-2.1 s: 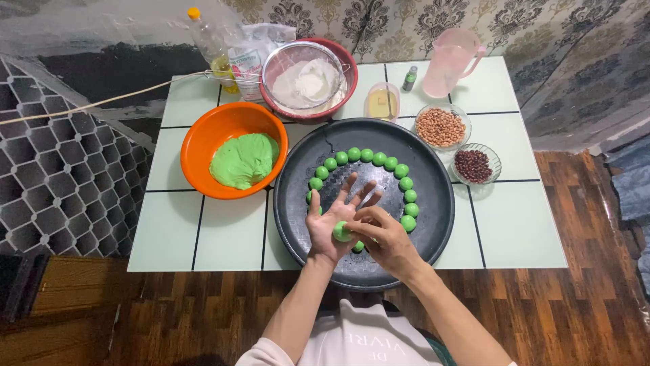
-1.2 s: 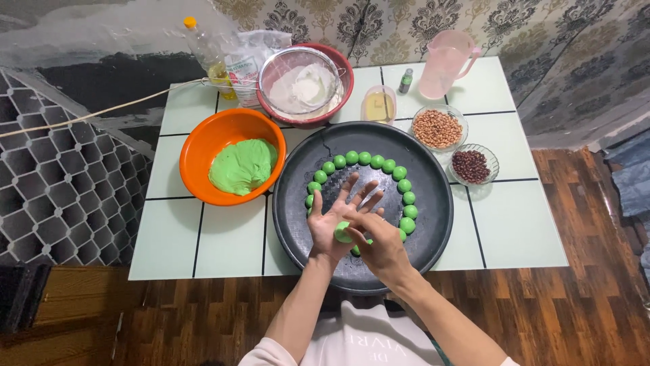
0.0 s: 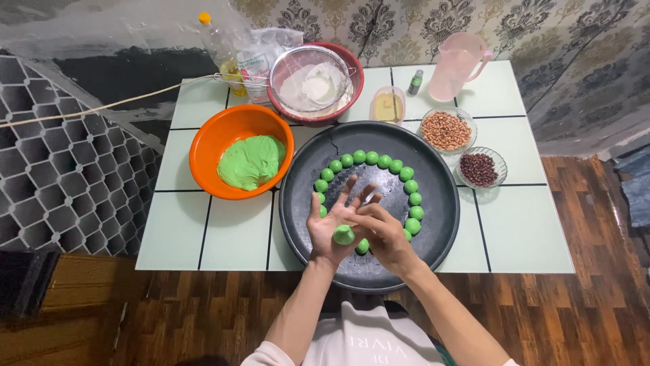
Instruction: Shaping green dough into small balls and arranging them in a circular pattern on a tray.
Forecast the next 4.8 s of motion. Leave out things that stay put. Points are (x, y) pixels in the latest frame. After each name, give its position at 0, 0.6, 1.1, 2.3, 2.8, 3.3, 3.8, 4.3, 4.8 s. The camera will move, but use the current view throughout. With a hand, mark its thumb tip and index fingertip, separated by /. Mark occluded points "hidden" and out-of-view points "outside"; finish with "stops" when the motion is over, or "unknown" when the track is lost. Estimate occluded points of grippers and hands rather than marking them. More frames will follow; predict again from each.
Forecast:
left hand: (309, 192)/(353, 178) (316, 190)/(356, 176) (314, 190)/(358, 175) (314, 192)/(354, 175) (318, 194)/(358, 177) (331, 190)/(363, 179) (324, 197)/(359, 179) (317, 188)/(355, 162) (312, 184)/(351, 154)
right hand: (356, 226)/(344, 223) (352, 226)/(348, 224) (357, 228)/(351, 225) (353, 232)/(348, 221) (359, 229)/(354, 225) (341, 218)/(343, 178) (340, 207)/(349, 163) (349, 219)/(357, 168) (330, 228)/(350, 183)

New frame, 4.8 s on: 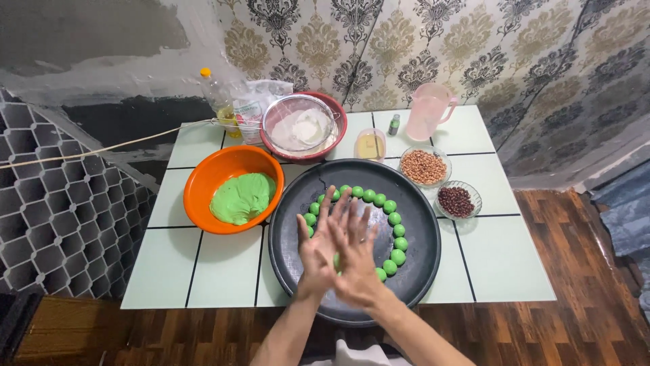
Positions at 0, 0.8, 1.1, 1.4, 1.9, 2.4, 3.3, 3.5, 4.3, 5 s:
green dough ball: (336, 261) (335, 260) hidden hidden hidden hidden (336, 253) hidden hidden (322, 263)
left hand: (298, 215)/(334, 187) (294, 217)/(330, 188) (311, 229)/(351, 203) (302, 229)/(344, 199) (295, 232)/(333, 204) (298, 233)/(344, 209) (288, 229)/(335, 204) (289, 227)/(329, 200) (275, 227)/(314, 195) (276, 228)/(315, 195)
right hand: (314, 255)/(331, 212) (314, 263)/(328, 211) (318, 238)/(335, 190) (297, 276)/(304, 221) (296, 265)/(299, 218) (316, 236)/(327, 194) (316, 254)/(330, 207) (294, 295)/(294, 244) (287, 301)/(284, 248) (302, 272)/(311, 222)

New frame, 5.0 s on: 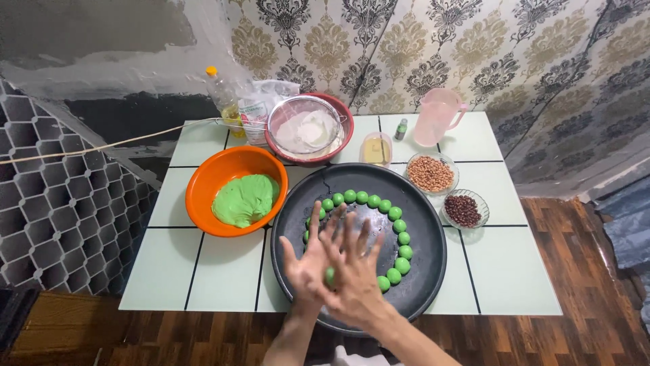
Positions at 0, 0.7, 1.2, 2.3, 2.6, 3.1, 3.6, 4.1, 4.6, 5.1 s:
green dough ball: (330, 276) (343, 273) (327, 263) (329, 265) (327, 265) (324, 263) (343, 270) (348, 269) (355, 268) (362, 267)
left hand: (283, 238)/(323, 203) (309, 233)/(350, 209) (299, 229)/(332, 209) (296, 234)/(330, 214) (295, 234)/(329, 214) (293, 234)/(328, 214) (290, 235)/(332, 211) (292, 236)/(335, 208) (293, 236)/(339, 208) (333, 257)/(357, 215)
right hand: (310, 285)/(321, 233) (344, 233)/(350, 193) (366, 264)/(355, 255) (345, 274)/(342, 265) (344, 278)/(336, 264) (346, 279)/(337, 261) (314, 270)/(320, 221) (299, 299)/(299, 250) (307, 288)/(307, 240) (372, 247)/(372, 203)

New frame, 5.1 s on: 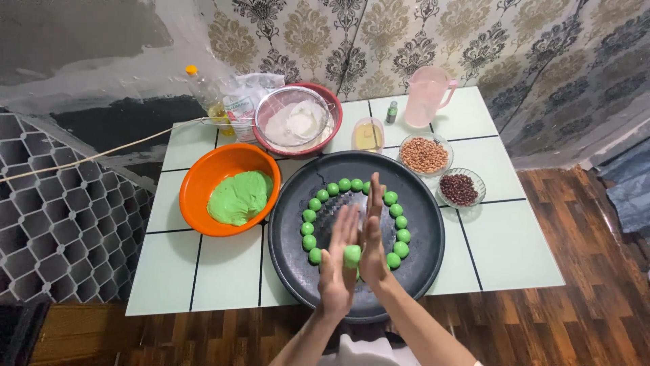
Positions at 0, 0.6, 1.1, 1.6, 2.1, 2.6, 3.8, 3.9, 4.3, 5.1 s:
green dough ball: (351, 255) (350, 259) (337, 254) (329, 255) (323, 257) (328, 261) (338, 241) (339, 240) (348, 224) (332, 199)
left hand: (321, 247)/(345, 203) (340, 267)/(341, 187) (303, 220)/(342, 198) (289, 225)/(326, 200) (286, 228)/(317, 207) (304, 226)/(329, 217) (321, 239)/(338, 235) (325, 241)/(338, 235) (325, 253)/(330, 242) (302, 284)/(309, 278)
right hand: (359, 235)/(359, 189) (376, 237)/(356, 203) (360, 236)/(359, 229) (340, 272)/(336, 249) (331, 278)/(330, 250) (329, 276)/(330, 245) (334, 251)/(339, 229) (335, 250)/(343, 227) (344, 227)/(350, 215) (330, 206)/(335, 195)

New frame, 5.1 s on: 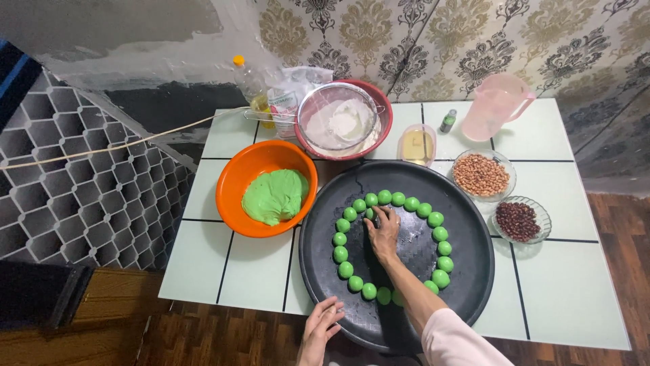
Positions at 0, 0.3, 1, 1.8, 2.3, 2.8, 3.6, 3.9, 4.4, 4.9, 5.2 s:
left hand: (331, 307)/(338, 298) (339, 306)/(344, 298) (355, 304)/(354, 292) (370, 310)/(371, 297) (364, 282)/(369, 291) (353, 270)/(360, 253) (292, 214)/(301, 206) (284, 213)/(297, 197) (288, 203)/(291, 204) (276, 216)/(281, 202) (291, 209)/(292, 211)
right hand: (366, 219)/(373, 208) (368, 220)/(376, 206) (372, 225)/(381, 212) (371, 222)/(380, 212) (365, 253)/(365, 261) (380, 269)/(375, 264) (316, 220)/(303, 205) (306, 217)/(303, 208) stops

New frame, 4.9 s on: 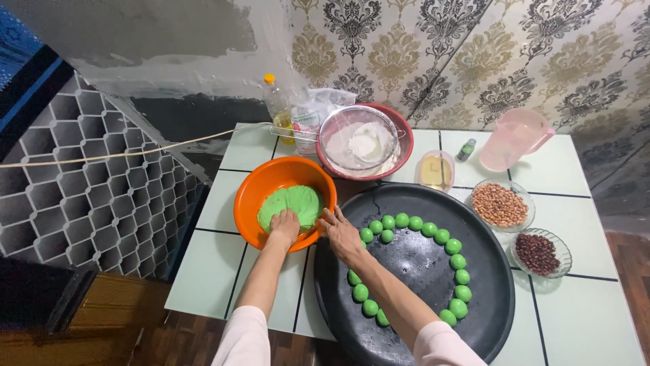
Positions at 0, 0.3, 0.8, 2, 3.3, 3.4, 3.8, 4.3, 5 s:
small piece of green dough: hidden hidden hidden (241, 184) (410, 265) (411, 267) (413, 276) (415, 288) (381, 303)
left hand: (289, 231)/(293, 217) (304, 225)/(304, 227) (290, 194)/(291, 201) (214, 194)/(244, 179) (390, 271)/(414, 269) (394, 274)/(422, 274) (381, 272)/(414, 267) (375, 273)/(404, 270) (379, 274)/(389, 262)
right hand: (323, 237)/(323, 229) (319, 238)/(319, 224) (321, 236)/(324, 225) (291, 213)/(304, 184) (420, 273)/(419, 248) (411, 291)/(396, 265) (395, 305)/(388, 268) (419, 308)/(420, 271) (377, 330)/(401, 281)

